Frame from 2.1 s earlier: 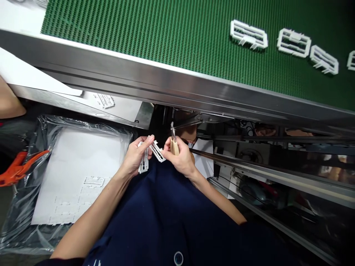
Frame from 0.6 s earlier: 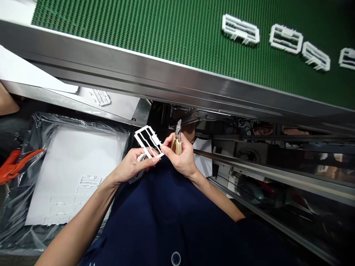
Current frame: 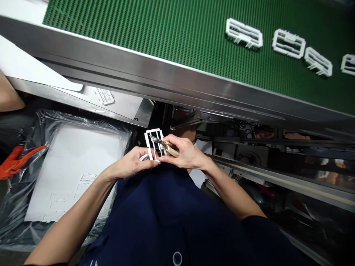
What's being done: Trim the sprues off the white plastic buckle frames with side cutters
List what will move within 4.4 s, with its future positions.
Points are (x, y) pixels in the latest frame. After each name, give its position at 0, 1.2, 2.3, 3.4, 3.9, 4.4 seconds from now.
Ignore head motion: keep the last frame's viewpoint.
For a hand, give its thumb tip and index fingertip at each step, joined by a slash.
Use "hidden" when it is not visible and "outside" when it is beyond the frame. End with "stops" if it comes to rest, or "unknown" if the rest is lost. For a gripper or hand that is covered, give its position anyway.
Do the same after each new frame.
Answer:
side cutters with beige handles: (167, 147) (177, 145) (119, 124) hidden hidden hidden
white plastic buckle frame: (155, 145) (97, 128) (87, 130) (18, 62) (26, 33) (10, 37)
white plastic buckle frame: (145, 157) hidden (91, 133) (22, 66) (30, 36) (14, 39)
left hand: (159, 162)/(159, 164) (106, 116)/(109, 119) (98, 133)/(107, 129) (49, 84)/(48, 82) (33, 39)/(35, 43) (34, 102)/(33, 100)
right hand: (162, 159)/(164, 149) (170, 152)/(173, 149) (111, 135)/(117, 131) unknown

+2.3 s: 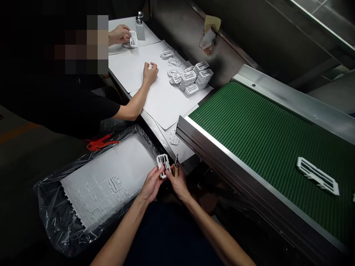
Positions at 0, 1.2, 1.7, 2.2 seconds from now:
white plastic buckle frame: (163, 164) (162, 116) (167, 100) (164, 103)
white plastic buckle frame: (163, 167) (162, 118) (168, 101) (164, 104)
left hand: (163, 166)/(167, 164) (160, 124)/(159, 122) (166, 100)/(165, 101) (145, 126)/(144, 124)

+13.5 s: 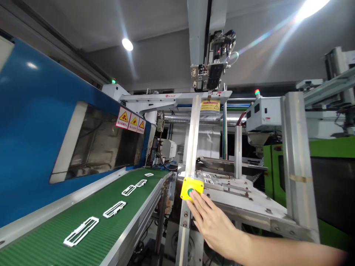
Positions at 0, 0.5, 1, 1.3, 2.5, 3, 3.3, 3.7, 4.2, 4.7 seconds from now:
right hand: (199, 225)/(187, 203) (192, 229)/(183, 209) unknown

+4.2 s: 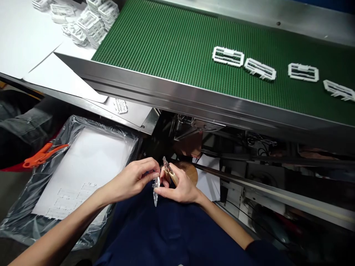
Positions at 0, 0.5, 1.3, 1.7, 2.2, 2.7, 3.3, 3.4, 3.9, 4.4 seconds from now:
side cutters with beige handles: (170, 171) (173, 177) (172, 178) (172, 176) (182, 163) (178, 169) (177, 171) (177, 171) (179, 162) (173, 167)
white plastic buckle frame: (156, 190) (152, 194) (153, 198) (154, 198) (156, 186) (152, 180) (151, 184) (151, 184) (150, 180) (152, 170)
left hand: (158, 174)/(159, 179) (154, 173)/(152, 179) (154, 178)/(153, 185) (157, 178)/(154, 184) (160, 177)/(163, 168) (152, 162)/(167, 165) (152, 166)/(166, 170) (152, 166)/(166, 170) (150, 164)/(164, 163) (149, 156)/(163, 153)
right hand: (157, 192)/(162, 181) (179, 181)/(176, 174) (180, 181)/(180, 175) (179, 177)/(182, 175) (183, 168)/(188, 169) (179, 172)/(179, 167) (179, 174)/(181, 171) (180, 174)/(182, 172) (175, 167)/(180, 171) (163, 177)/(167, 176)

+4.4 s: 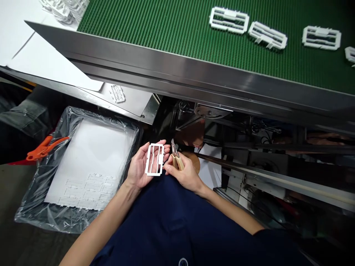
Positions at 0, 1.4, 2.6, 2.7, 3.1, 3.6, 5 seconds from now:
side cutters with beige handles: (176, 156) (175, 154) (190, 143) (189, 141) (160, 152) outside (183, 118)
white plastic buckle frame: (155, 160) (156, 154) (165, 146) (164, 145) (157, 143) (147, 158) (137, 151)
white plastic buckle frame: (229, 21) (229, 21) (229, 21) (229, 21) (229, 21) (217, 13) (161, 141)
left hand: (150, 145)/(165, 142) (151, 139)/(164, 134) (154, 124)/(162, 134) (154, 125)/(162, 134) (166, 138)/(164, 133) (157, 136)/(157, 136) (150, 130)/(147, 133)
right hand: (166, 166)/(170, 165) (164, 163)/(168, 162) (178, 148)/(180, 150) (177, 148)/(179, 149) (165, 157)/(166, 153) (225, 16)/(224, 1) (171, 130)/(176, 131)

